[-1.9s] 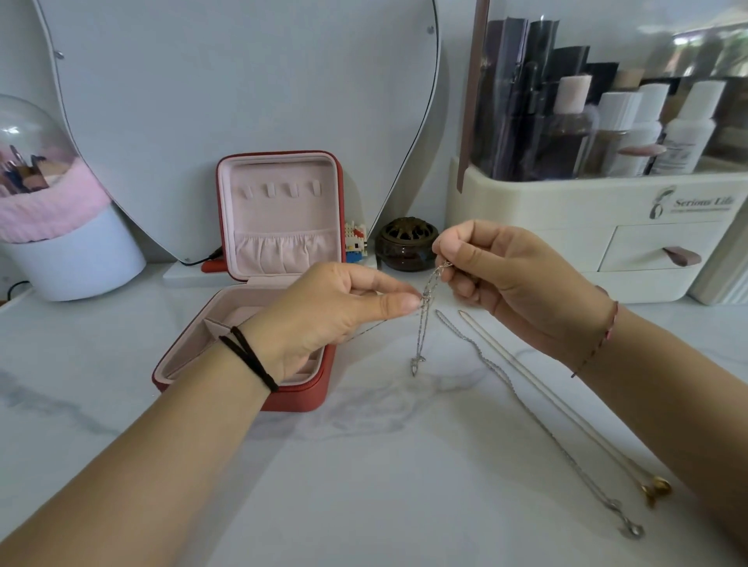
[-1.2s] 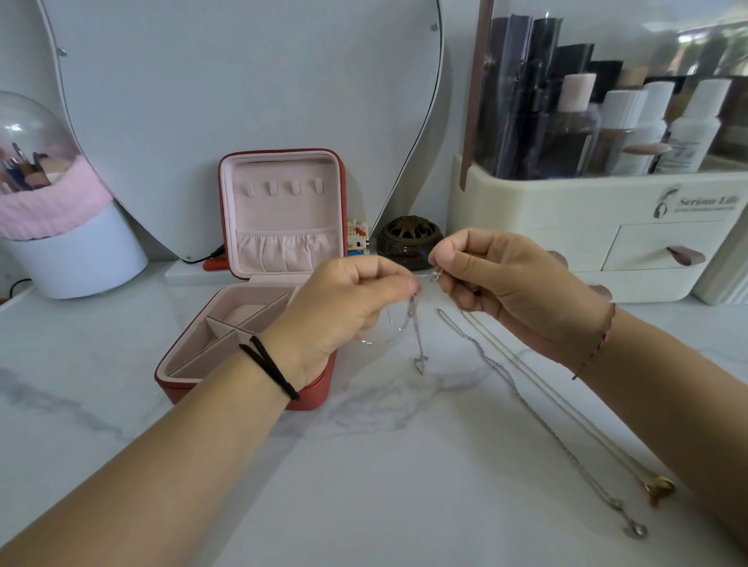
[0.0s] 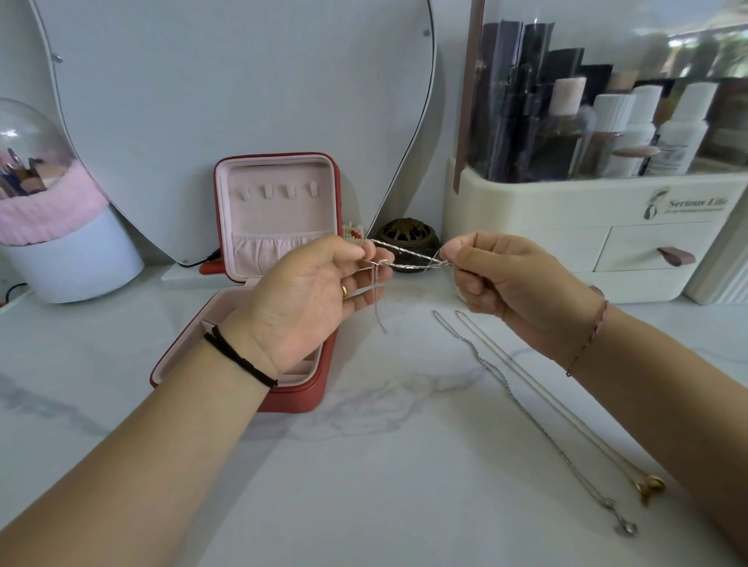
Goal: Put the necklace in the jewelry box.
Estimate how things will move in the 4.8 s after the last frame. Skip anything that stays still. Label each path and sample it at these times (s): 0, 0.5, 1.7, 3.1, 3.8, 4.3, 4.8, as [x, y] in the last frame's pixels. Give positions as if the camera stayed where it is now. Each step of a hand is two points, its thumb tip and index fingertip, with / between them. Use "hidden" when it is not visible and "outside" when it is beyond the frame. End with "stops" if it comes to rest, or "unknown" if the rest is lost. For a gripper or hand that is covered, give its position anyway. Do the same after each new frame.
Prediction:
tangled bunch of silver necklaces: [392, 267] [396, 287] [402, 261] [409, 331] [406, 326] [403, 335] [400, 336]
left hand: [362, 255]/[370, 255] [388, 281]/[391, 270] [349, 244]/[350, 259] [415, 296]/[414, 286] [408, 280]/[402, 286] [411, 277]/[419, 276] [417, 298]/[411, 292]
right hand: [446, 248]/[446, 258] [442, 244]/[441, 255] [455, 236]/[456, 261] [423, 281]/[411, 270] [428, 276]/[412, 264] [421, 275]/[409, 270] [419, 283]/[414, 274]

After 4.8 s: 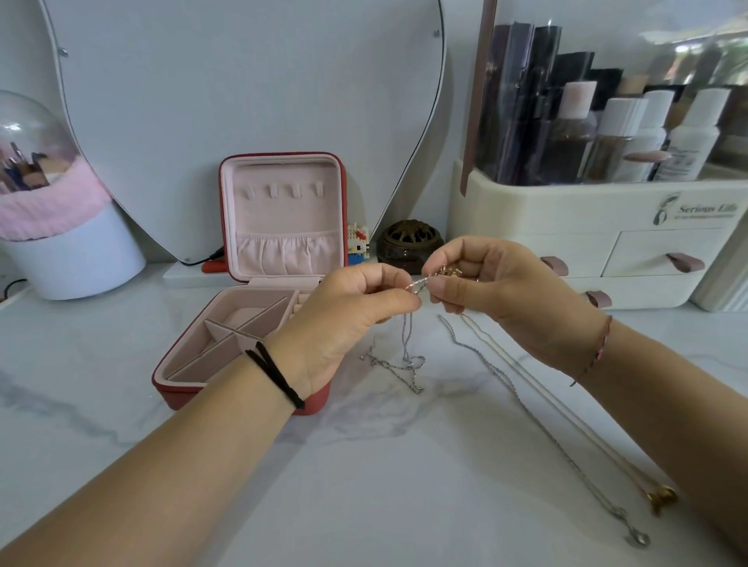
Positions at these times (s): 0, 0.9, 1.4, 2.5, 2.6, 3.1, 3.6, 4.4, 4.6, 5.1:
tangled bunch of silver necklaces: [407, 339] [426, 326] [411, 313] [427, 327] [427, 326] [413, 330] [419, 329] stops
left hand: [424, 301]/[419, 295] [398, 259]/[394, 266] [360, 223]/[343, 255] [413, 293]/[415, 288] [422, 294]/[429, 281] [422, 298]/[431, 296] [412, 290]/[423, 287] [431, 295]/[418, 299] [425, 285]/[413, 295] [409, 273]/[421, 283]
right hand: [426, 286]/[421, 276] [430, 275]/[438, 278] [456, 257]/[458, 262] [451, 260]/[428, 258] [448, 265]/[424, 264] [442, 282]/[418, 264] [435, 289]/[420, 265] [429, 274]/[421, 259] [437, 273]/[427, 256] [451, 255]/[423, 255]

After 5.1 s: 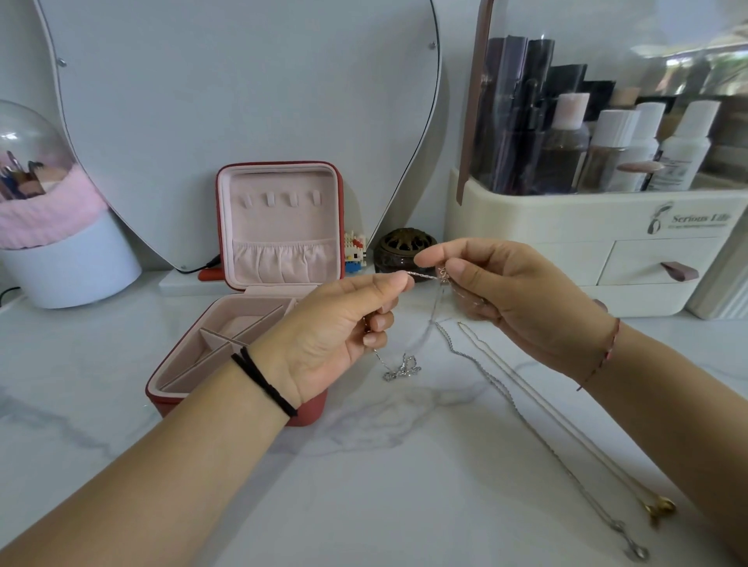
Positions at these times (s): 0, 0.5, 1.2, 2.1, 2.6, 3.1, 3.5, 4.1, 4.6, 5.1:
tangled bunch of silver necklaces: [416, 337] [418, 342] [410, 289] [415, 295] [412, 337] [420, 328] [428, 309] [392, 310] [410, 319] [435, 328]
left hand: [406, 282]/[418, 292] [440, 313]/[445, 313] [398, 285]/[394, 292] [385, 282]/[394, 284] [406, 291]/[410, 290] [405, 295]/[400, 294] [394, 301]/[389, 296] [375, 261]/[403, 269] [393, 271]/[427, 269] [416, 272]/[443, 275]
right hand: [447, 264]/[419, 264] [439, 269]/[416, 270] [475, 237]/[452, 235] [497, 211]/[494, 221] [400, 344]/[408, 338] [416, 305]/[424, 310] [456, 256]/[466, 277] [420, 290]/[439, 298] [414, 287]/[435, 293] [419, 282]/[427, 293]

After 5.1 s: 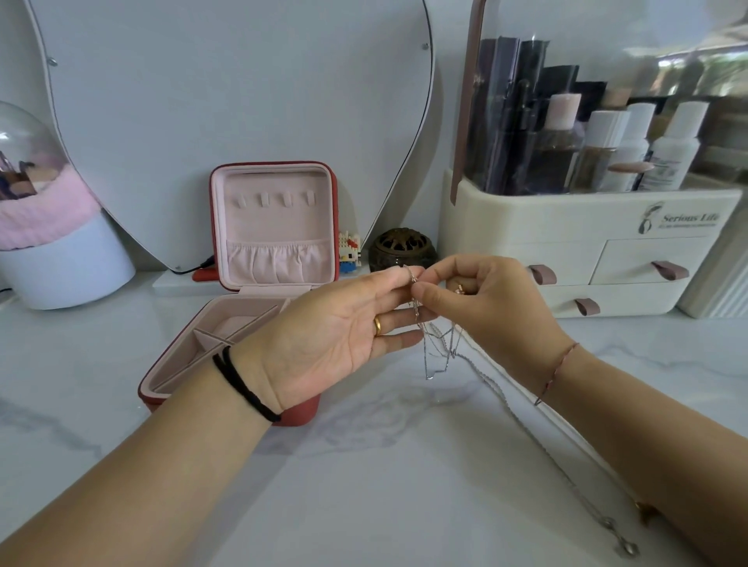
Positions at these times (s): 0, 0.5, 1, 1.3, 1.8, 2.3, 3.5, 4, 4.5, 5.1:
tangled bunch of silver necklaces: [428, 327] [423, 338] [420, 335] [414, 319] [414, 282] [425, 280] [407, 331] [383, 278] [406, 322] [423, 346]
left hand: [409, 272]/[436, 275] [397, 278]/[417, 278] [396, 281]/[405, 296] [370, 255]/[374, 273] [340, 233]/[312, 262] [291, 215]/[281, 251] [381, 263]/[389, 272] [269, 212]/[269, 227] [371, 267]/[376, 301] [430, 320]/[427, 337]
right hand: [412, 282]/[420, 293] [408, 289]/[417, 296] [416, 298]/[449, 307] [443, 274]/[474, 287] [495, 236]/[495, 250] [525, 218]/[521, 259] [438, 281]/[409, 263] [460, 263]/[442, 244] [461, 256]/[436, 240] [428, 294]/[401, 299]

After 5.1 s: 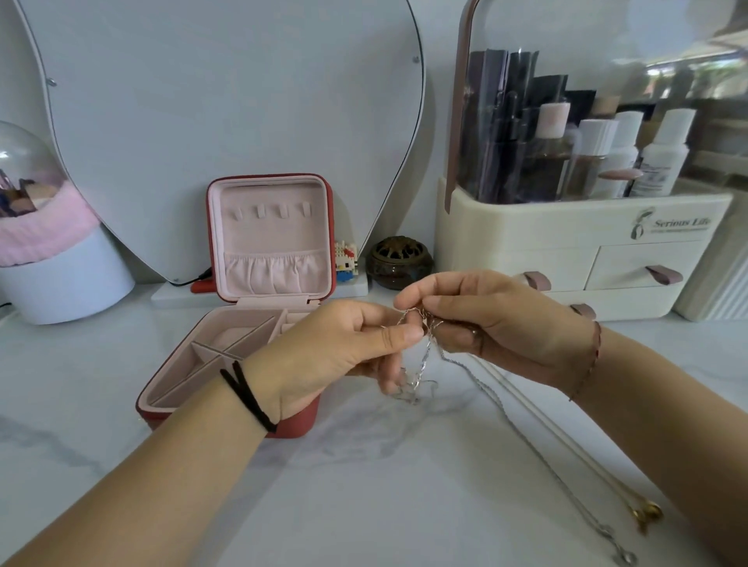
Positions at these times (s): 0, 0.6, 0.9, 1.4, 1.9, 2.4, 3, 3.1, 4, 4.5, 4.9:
tangled bunch of silver necklaces: [418, 357] [401, 357] [396, 365] [409, 365] [373, 358] [340, 344] [347, 343] [360, 349] [407, 377] [400, 359] [384, 350]
thin silver pendant necklace: hidden hidden hidden hidden hidden hidden hidden hidden [462, 250] [467, 280] [458, 295]
left hand: [424, 331]/[422, 347] [357, 265]/[381, 275] [328, 245]/[354, 256] [436, 334]/[436, 327] [388, 292]/[410, 321] [306, 229]/[344, 243] [303, 231]/[339, 245] [333, 251]/[363, 272] [427, 338]/[438, 337] [384, 285]/[403, 300] [333, 247]/[355, 254]
right hand: [422, 304]/[395, 310] [435, 301]/[401, 303] [427, 315]/[400, 318] [417, 301]/[390, 296] [430, 277]/[404, 270] [426, 372]/[432, 361] [433, 284]/[435, 313] [462, 249]/[446, 281] [488, 212]/[486, 233] [492, 215]/[502, 235] [461, 246]/[468, 264]

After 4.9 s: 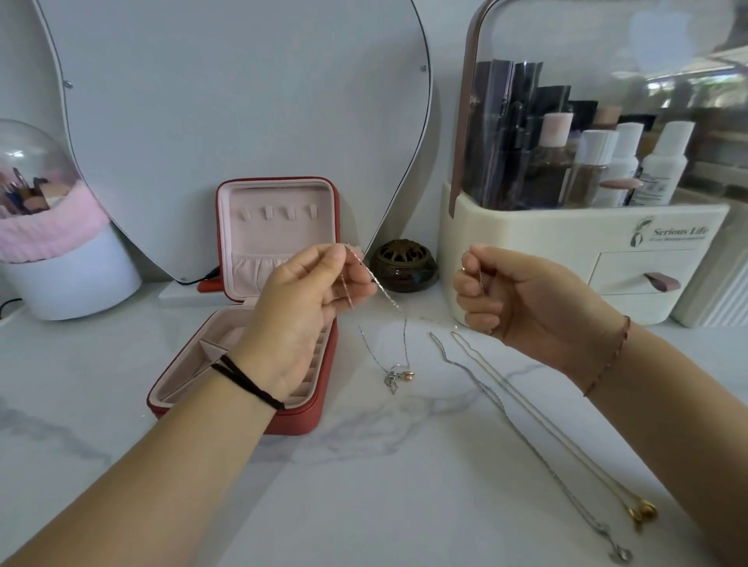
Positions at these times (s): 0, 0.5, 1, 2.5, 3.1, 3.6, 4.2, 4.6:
tangled bunch of silver necklaces: [388, 351] [344, 353] [373, 366] [373, 366] [373, 366] [373, 366] [382, 382] [390, 396]
thin silver pendant necklace: [462, 298] [450, 359] [430, 343] [492, 416] [502, 431] [496, 421] stops
left hand: [341, 249]/[363, 256] [316, 237]/[336, 242] [402, 297]/[413, 280] [408, 308]/[408, 312] [424, 313]/[421, 316] [418, 329]/[415, 331] [404, 386]/[406, 357] [405, 366]/[409, 337]
right hand: [465, 251]/[472, 268] [435, 295]/[421, 312] [438, 282]/[424, 305] [582, 492]/[547, 469] [590, 529]/[564, 525] [585, 528]/[568, 525] [552, 483]/[563, 461] [431, 418]/[413, 431]

